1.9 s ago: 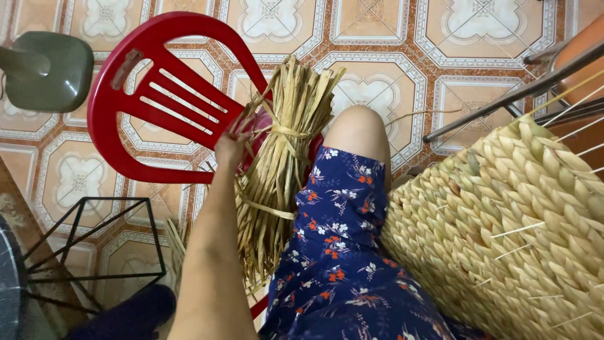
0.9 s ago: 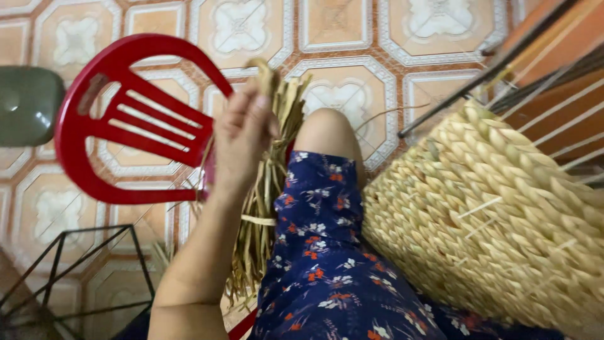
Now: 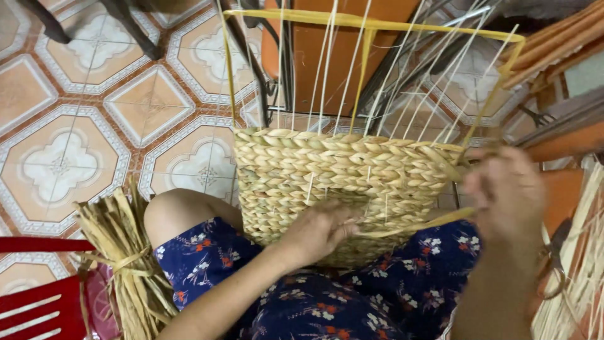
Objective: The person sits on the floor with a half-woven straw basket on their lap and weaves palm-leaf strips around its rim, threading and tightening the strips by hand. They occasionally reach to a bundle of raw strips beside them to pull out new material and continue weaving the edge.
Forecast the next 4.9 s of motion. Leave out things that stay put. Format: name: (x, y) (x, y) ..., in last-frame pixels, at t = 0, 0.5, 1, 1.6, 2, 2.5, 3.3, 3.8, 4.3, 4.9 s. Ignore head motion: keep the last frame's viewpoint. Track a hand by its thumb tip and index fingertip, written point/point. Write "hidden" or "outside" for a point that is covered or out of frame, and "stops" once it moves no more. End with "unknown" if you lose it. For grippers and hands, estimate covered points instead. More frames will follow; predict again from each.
half-woven straw basket: (340, 184) (330, 186) (328, 188) (327, 188) (328, 189) (327, 188) (328, 187) (325, 188) (326, 190) (324, 185)
long palm-leaf strip: (425, 225) (455, 171) (450, 175) (449, 175) (512, 124) (524, 127) (495, 173) (503, 161) (526, 119) (521, 145)
left hand: (362, 231)/(366, 214) (429, 145)/(429, 144) (439, 159)/(434, 159) (425, 139)/(436, 139) (433, 144)/(433, 147) (432, 148)/(437, 149) (448, 146)/(447, 132) (467, 163)/(449, 160) (456, 157)/(446, 155) (452, 141)/(439, 151)
right hand: (495, 167)/(480, 169) (475, 165)/(474, 161) (446, 154)/(445, 140) (445, 187)/(452, 180) (463, 156)/(457, 153) (492, 153)/(484, 146) (454, 187)/(454, 181) (507, 168)/(507, 151) (463, 135)/(479, 134) (464, 135)/(456, 122)

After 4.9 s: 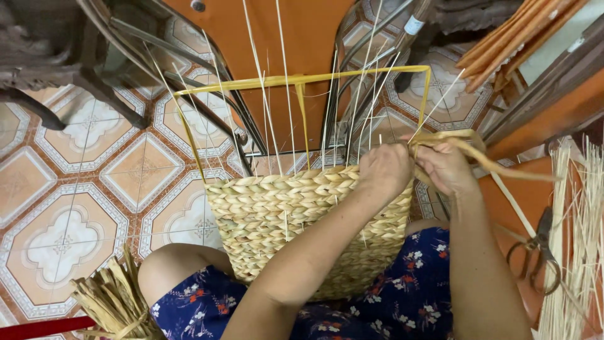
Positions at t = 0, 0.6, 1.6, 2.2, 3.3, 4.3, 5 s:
long palm-leaf strip: (467, 149) (446, 149) (459, 153) (488, 169) (419, 201) (422, 212) (393, 189)
short palm-leaf strip: (425, 178) (425, 178) (425, 178) (425, 178) (500, 143) (329, 212) (369, 252)
left hand: (405, 156)/(398, 166) (400, 155)/(402, 156) (388, 136)/(393, 132) (433, 168)/(433, 154) (411, 161)/(410, 156) (389, 190)/(398, 183) (401, 165)/(403, 169)
right hand: (417, 148)/(408, 137) (427, 145)/(420, 135) (504, 130)/(486, 138) (572, 162)/(546, 166) (418, 161)/(421, 147) (422, 177)/(425, 154) (414, 153)/(410, 150)

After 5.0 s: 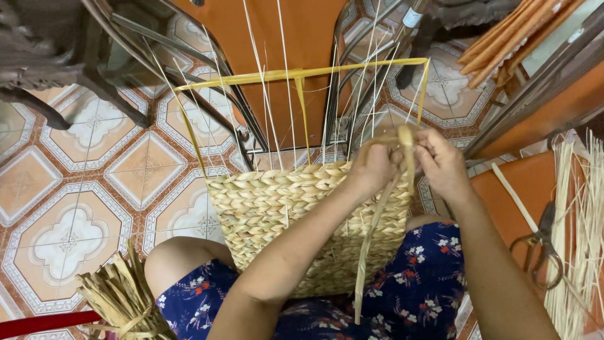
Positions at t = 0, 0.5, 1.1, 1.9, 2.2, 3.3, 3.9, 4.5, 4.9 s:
half-woven straw basket: (310, 210) (310, 209) (310, 209) (308, 213) (307, 214) (307, 211) (322, 204) stops
long palm-leaf strip: (392, 184) (376, 193) (308, 85) (296, 85) (297, 88) (304, 102) (315, 195) (301, 201) (301, 203)
short palm-leaf strip: (368, 246) (380, 268) (383, 237) (375, 165) (365, 180) (376, 203) (381, 195) stops
bundle of thin pale sticks: (583, 236) (583, 236) (583, 236) (583, 236) (583, 236) (583, 236) (583, 236) (595, 205) (596, 224)
left hand: (400, 160)/(402, 164) (405, 176)/(411, 151) (368, 171)/(374, 156) (358, 156)/(370, 156) (367, 156)/(370, 163) (354, 168)/(350, 167) (265, 201)/(264, 198) (224, 221)/(227, 220) (230, 223)/(230, 220)
right hand: (413, 148)/(408, 145) (405, 149)/(398, 151) (404, 145)/(407, 142) (387, 151)/(389, 152) (391, 151)/(391, 153) (387, 150)/(383, 148) (443, 151)/(441, 142) (577, 232)/(590, 238) (602, 249)/outside

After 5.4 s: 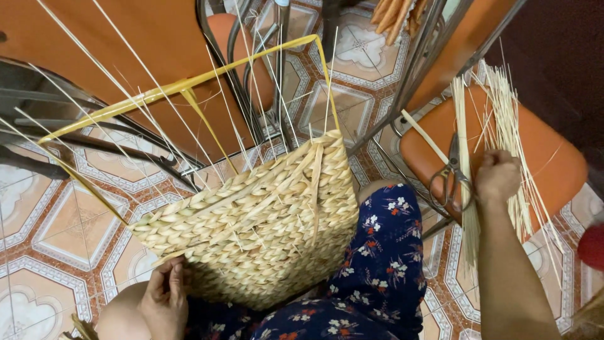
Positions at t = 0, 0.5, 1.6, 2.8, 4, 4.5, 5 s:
half-woven straw basket: (260, 212) (261, 213) (260, 214) (263, 218) (262, 210) (259, 215) (249, 222)
long palm-leaf strip: (243, 219) (246, 219) (255, 211) (271, 202) (291, 173) (256, 217) (235, 233)
bundle of thin pale sticks: (510, 151) (506, 147) (498, 168) stops
pair of thin pale sticks: hidden hidden hidden hidden hidden (408, 139) (326, 167)
left hand: (178, 267)/(178, 262) (178, 268)/(177, 264) (209, 238)/(210, 230) (240, 232)/(244, 223) (301, 184)/(299, 159) (327, 183)/(330, 172) (312, 173)/(305, 166)
right hand: (484, 160)/(487, 160) (503, 155)/(500, 157) (523, 125)/(519, 123) unknown

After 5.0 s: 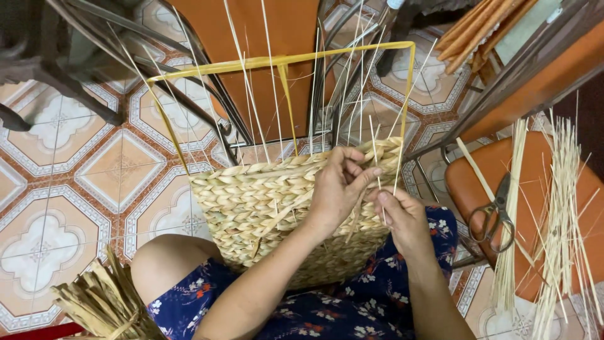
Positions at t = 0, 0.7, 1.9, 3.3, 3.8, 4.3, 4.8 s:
long palm-leaf strip: (294, 205) (294, 205) (286, 209) (359, 165) (358, 153) (333, 157) (375, 145)
pair of thin pale sticks: (387, 170) (381, 152) (397, 94) (383, 95) (371, 107) (365, 97) (365, 97)
left hand: (376, 171)/(369, 164) (378, 178)/(380, 176) (379, 180)/(349, 165) (372, 185)/(367, 142) (347, 169)/(354, 140) (339, 146)/(343, 151) (361, 140)/(359, 140)
right hand: (382, 196)/(371, 198) (368, 193)/(362, 193) (381, 125)/(381, 121) (376, 134)/(380, 140) (373, 143)/(377, 146) (361, 145)/(360, 144) (373, 139)/(368, 138)

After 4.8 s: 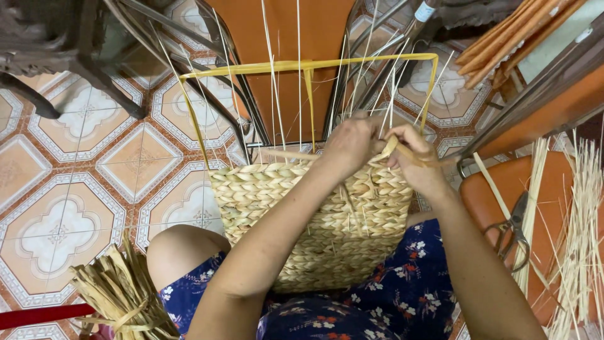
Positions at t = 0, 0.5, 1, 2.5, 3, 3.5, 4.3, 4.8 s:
long palm-leaf strip: (396, 147) (308, 171) (300, 197) (353, 143) (332, 174) (344, 133) (338, 148) (260, 143)
left hand: (383, 142)/(380, 142) (382, 145)/(368, 98) (347, 166)/(336, 156) (351, 155)/(357, 137) (358, 178)/(338, 161) (319, 133)/(333, 156) (348, 159)/(351, 132) (342, 173)/(330, 165)
right hand: (393, 142)/(388, 141) (381, 136)/(377, 138) (381, 138)/(382, 136) (374, 145)/(368, 151) (379, 137)/(380, 136) (361, 148)/(357, 149) (360, 146)/(355, 145) (365, 139)/(365, 137)

